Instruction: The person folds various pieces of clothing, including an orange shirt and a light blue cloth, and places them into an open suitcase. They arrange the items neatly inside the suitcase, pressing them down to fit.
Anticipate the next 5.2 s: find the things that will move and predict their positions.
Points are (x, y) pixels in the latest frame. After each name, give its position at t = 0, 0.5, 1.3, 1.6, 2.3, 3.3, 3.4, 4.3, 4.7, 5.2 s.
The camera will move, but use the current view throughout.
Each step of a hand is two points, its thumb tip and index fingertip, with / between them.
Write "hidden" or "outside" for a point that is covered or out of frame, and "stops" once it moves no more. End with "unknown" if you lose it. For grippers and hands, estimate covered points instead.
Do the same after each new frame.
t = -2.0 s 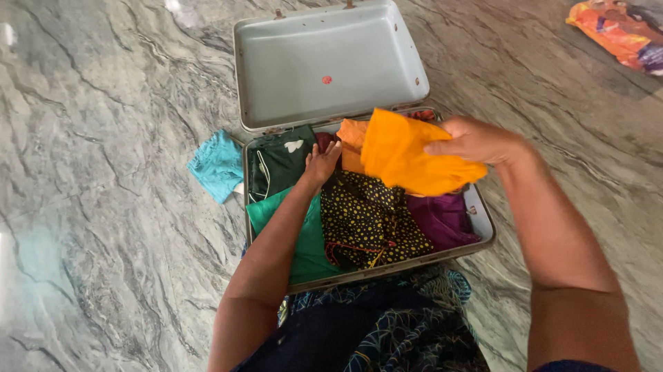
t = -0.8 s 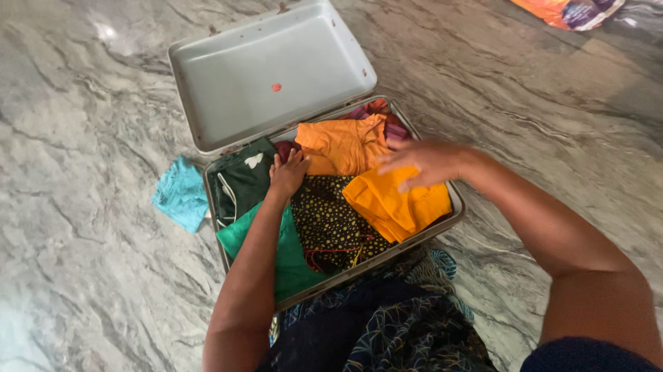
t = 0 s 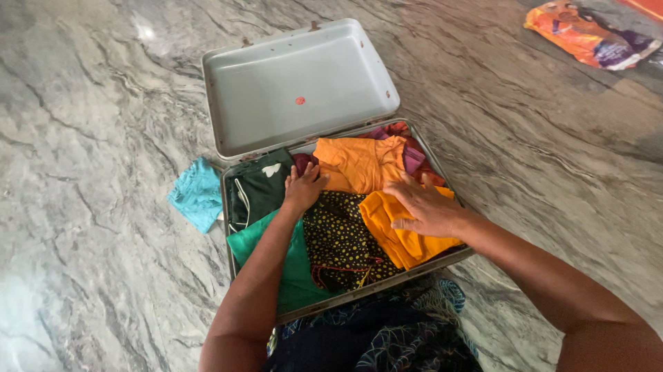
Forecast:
right hand: (392, 227)/(386, 187) (358, 229)/(345, 196) (325, 180)/(315, 153) (324, 180)/(314, 154) (325, 183)/(317, 157) (318, 183)/(314, 156) (318, 183)/(314, 158) (322, 179)/(313, 160) (319, 178)/(315, 151) (317, 179)/(320, 150)

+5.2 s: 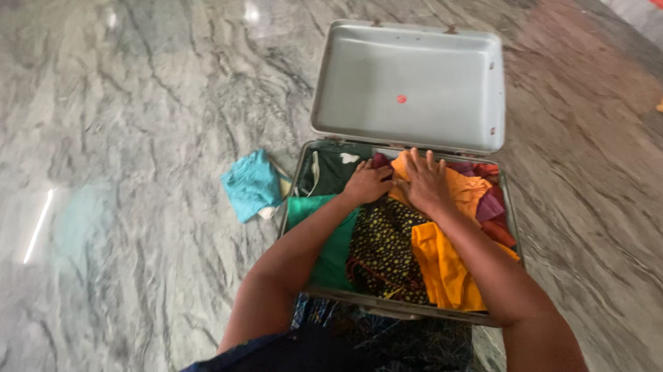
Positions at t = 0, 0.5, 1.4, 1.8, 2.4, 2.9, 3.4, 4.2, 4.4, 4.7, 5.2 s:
light blue cloth: (252, 185) (252, 185) (252, 180) (240, 172) (304, 71) (414, 163) (415, 159) (411, 157) (411, 164) (403, 172) (403, 168)
left hand: (393, 184)/(391, 171) (342, 128)/(342, 127) (282, 183)/(266, 182) (249, 174)/(251, 177) (330, 101)/(329, 99) (380, 182)/(394, 166) (380, 181)/(396, 163) (377, 174)/(394, 159) (376, 179)/(390, 167) (397, 195)/(388, 187) (391, 181)/(390, 152)
right hand: (395, 181)/(408, 152) (398, 183)/(407, 156) (403, 183)/(414, 155) (400, 184)/(410, 156) (396, 182)/(407, 155) (391, 180)/(395, 159) (411, 182)/(413, 168) (436, 172)/(435, 153) (438, 180)/(433, 165) (440, 185)/(433, 173) (395, 170)/(402, 142)

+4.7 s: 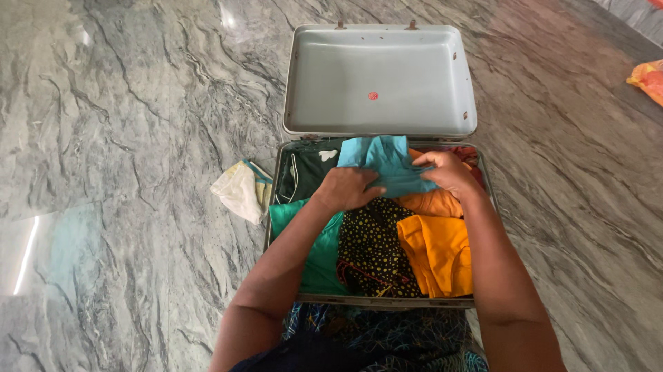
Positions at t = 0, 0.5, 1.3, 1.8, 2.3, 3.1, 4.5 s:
left hand: (379, 190)/(370, 182) (374, 176)/(371, 148) (369, 173)/(362, 154) stops
right hand: (421, 177)/(414, 166) (376, 165)/(381, 137) (372, 171)/(378, 154) stops

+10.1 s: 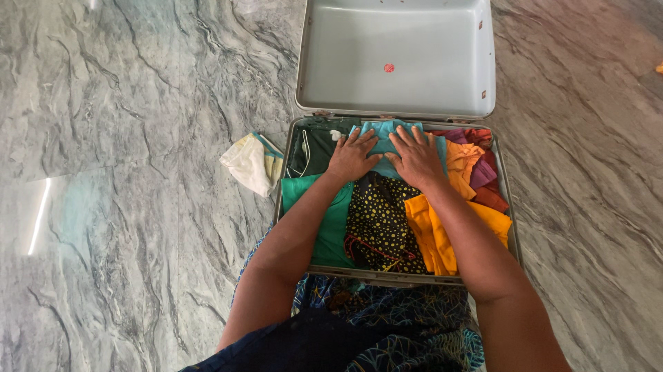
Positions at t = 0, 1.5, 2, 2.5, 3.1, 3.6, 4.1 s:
left hand: (379, 158)/(375, 138) (368, 155)/(363, 130) (334, 139)/(322, 126) (338, 151)/(324, 135) stops

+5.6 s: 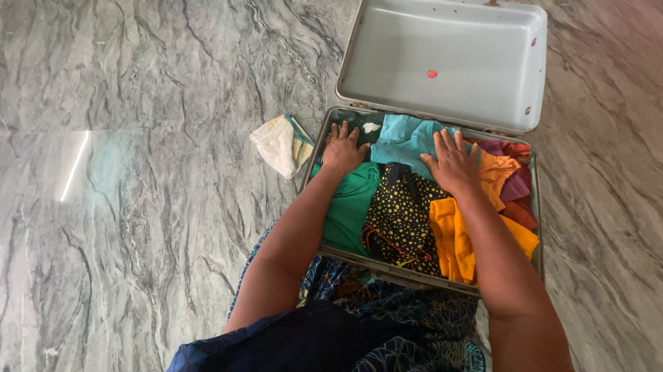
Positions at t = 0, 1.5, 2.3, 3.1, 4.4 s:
folded white cloth with teal trim: (282, 145) (281, 145) (295, 45) (404, 121) (405, 121)
left hand: (368, 146)/(356, 127) (284, 161)/(267, 167) (300, 71)/(283, 39) (383, 125)/(385, 125) (382, 124)/(387, 125)

